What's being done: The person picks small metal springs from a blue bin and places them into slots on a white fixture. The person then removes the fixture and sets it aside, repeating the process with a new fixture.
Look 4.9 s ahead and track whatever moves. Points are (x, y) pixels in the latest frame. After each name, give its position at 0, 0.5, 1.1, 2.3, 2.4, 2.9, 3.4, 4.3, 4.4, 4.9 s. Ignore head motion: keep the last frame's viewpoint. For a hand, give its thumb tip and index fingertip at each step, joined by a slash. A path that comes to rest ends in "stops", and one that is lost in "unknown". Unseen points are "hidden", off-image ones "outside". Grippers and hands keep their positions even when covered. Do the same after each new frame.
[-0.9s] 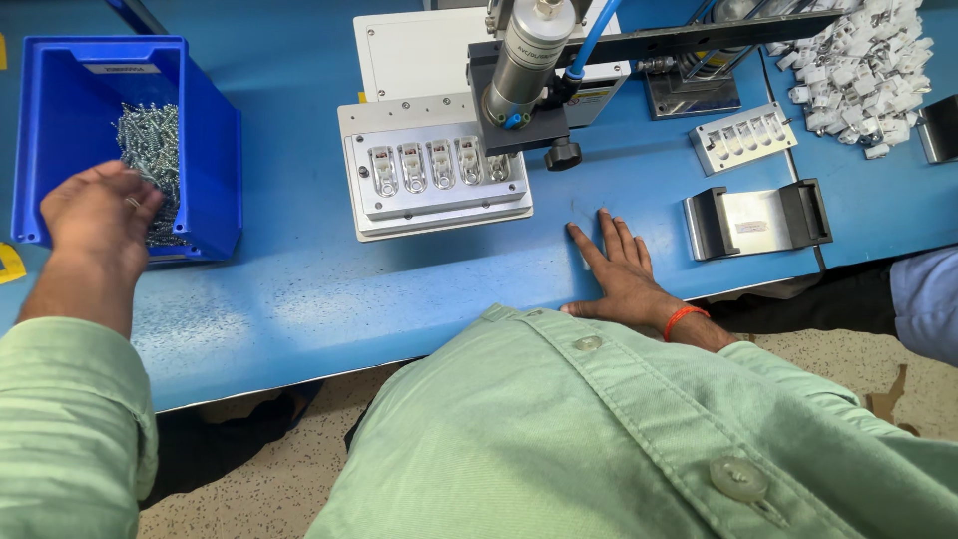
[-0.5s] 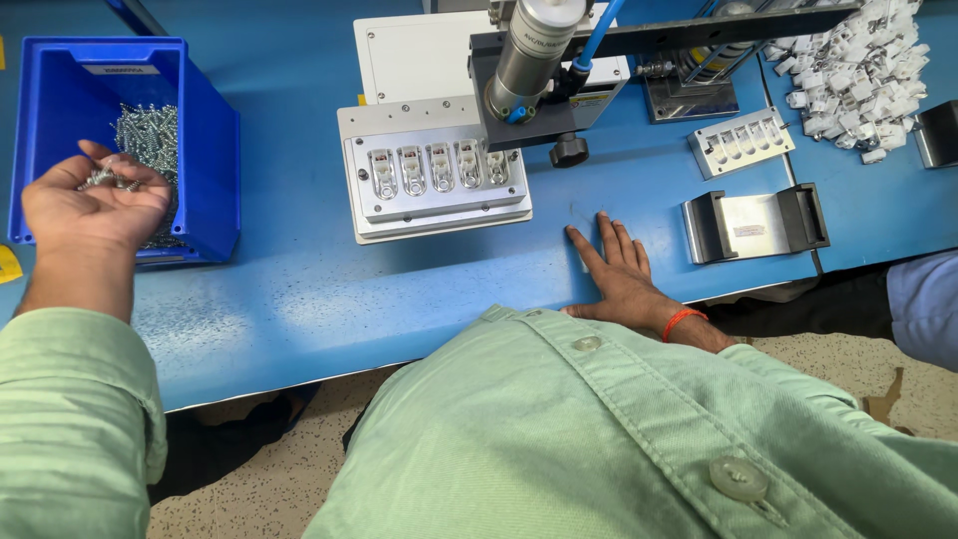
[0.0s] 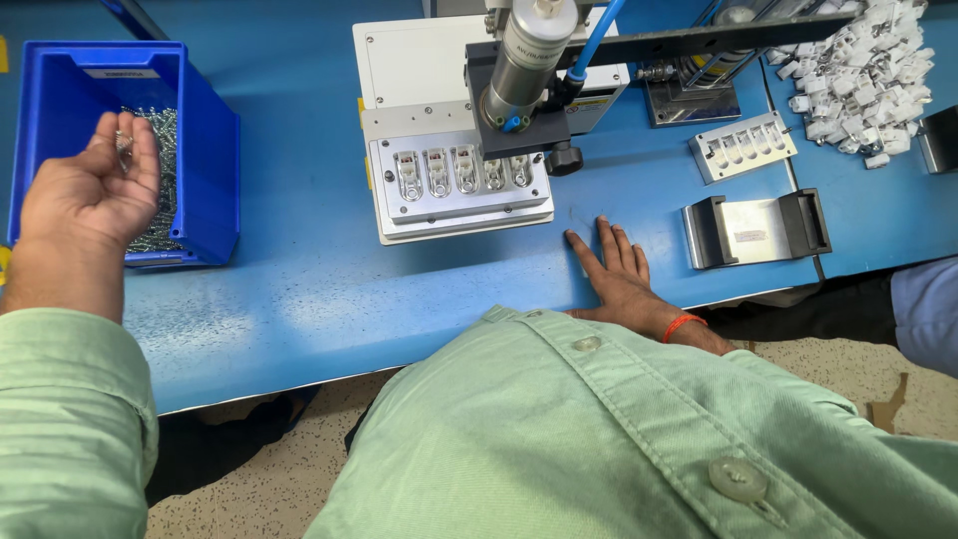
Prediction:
handful of small metal springs: (123, 147) (95, 153) (136, 126) (519, 200) (529, 201) (518, 200) (485, 241) (548, 250) (545, 248) (515, 226)
small metal spring: hidden hidden hidden hidden hidden (619, 160) (589, 161) hidden hidden hidden
left hand: (102, 130)/(113, 120) (36, 132)/(81, 123) (141, 129)/(162, 103) (523, 191)/(554, 192) (544, 198)/(571, 201) (548, 192)/(560, 189) (516, 222)/(525, 219) (605, 241)/(605, 245) (598, 237)/(602, 241) (530, 210)/(543, 202)
right hand: (563, 321)/(568, 236) (560, 321)/(567, 236) (593, 291)/(582, 260) (623, 194)/(614, 173) (617, 196)/(608, 169) (635, 155)/(629, 145) (602, 154)/(602, 141) (607, 217)/(601, 205) (607, 213)/(604, 205) (609, 140)/(612, 124)

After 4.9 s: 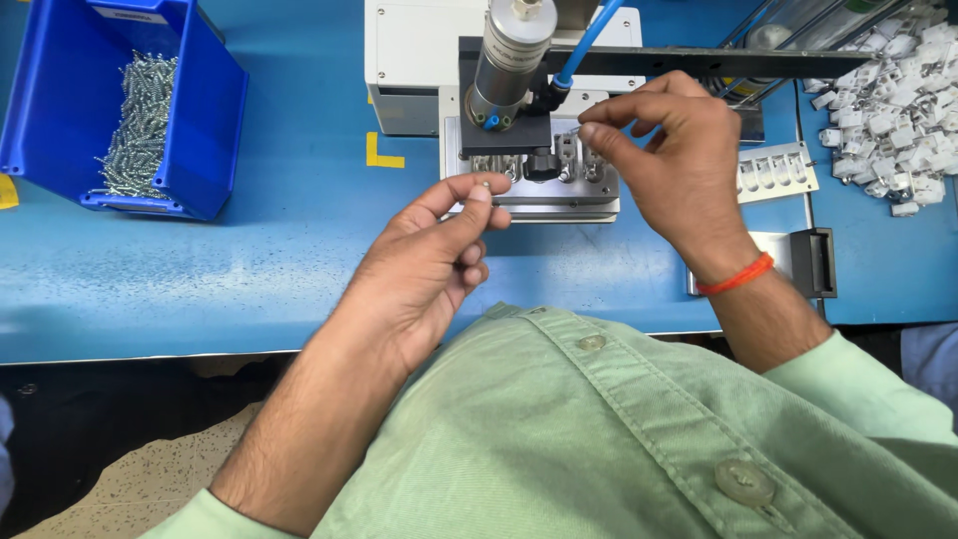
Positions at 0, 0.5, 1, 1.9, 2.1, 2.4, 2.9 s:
handful of small metal springs: (473, 207) (510, 207) (499, 245) (431, 254) (410, 249) (401, 232) hidden
small metal spring: hidden hidden (566, 131) (450, 127) (436, 134) (426, 152) hidden
left hand: (487, 192)/(506, 187) (513, 200)/(526, 211) (527, 192)/(549, 214) (432, 260)/(449, 238) (417, 258)/(434, 246) (397, 238)/(419, 230) (391, 193)/(422, 190)
right hand: (583, 131)/(587, 115) (573, 149)/(582, 124) (582, 143)/(585, 128) (466, 129)/(467, 116) (443, 142)/(444, 128) (432, 160)/(428, 128) (426, 193)/(418, 177)

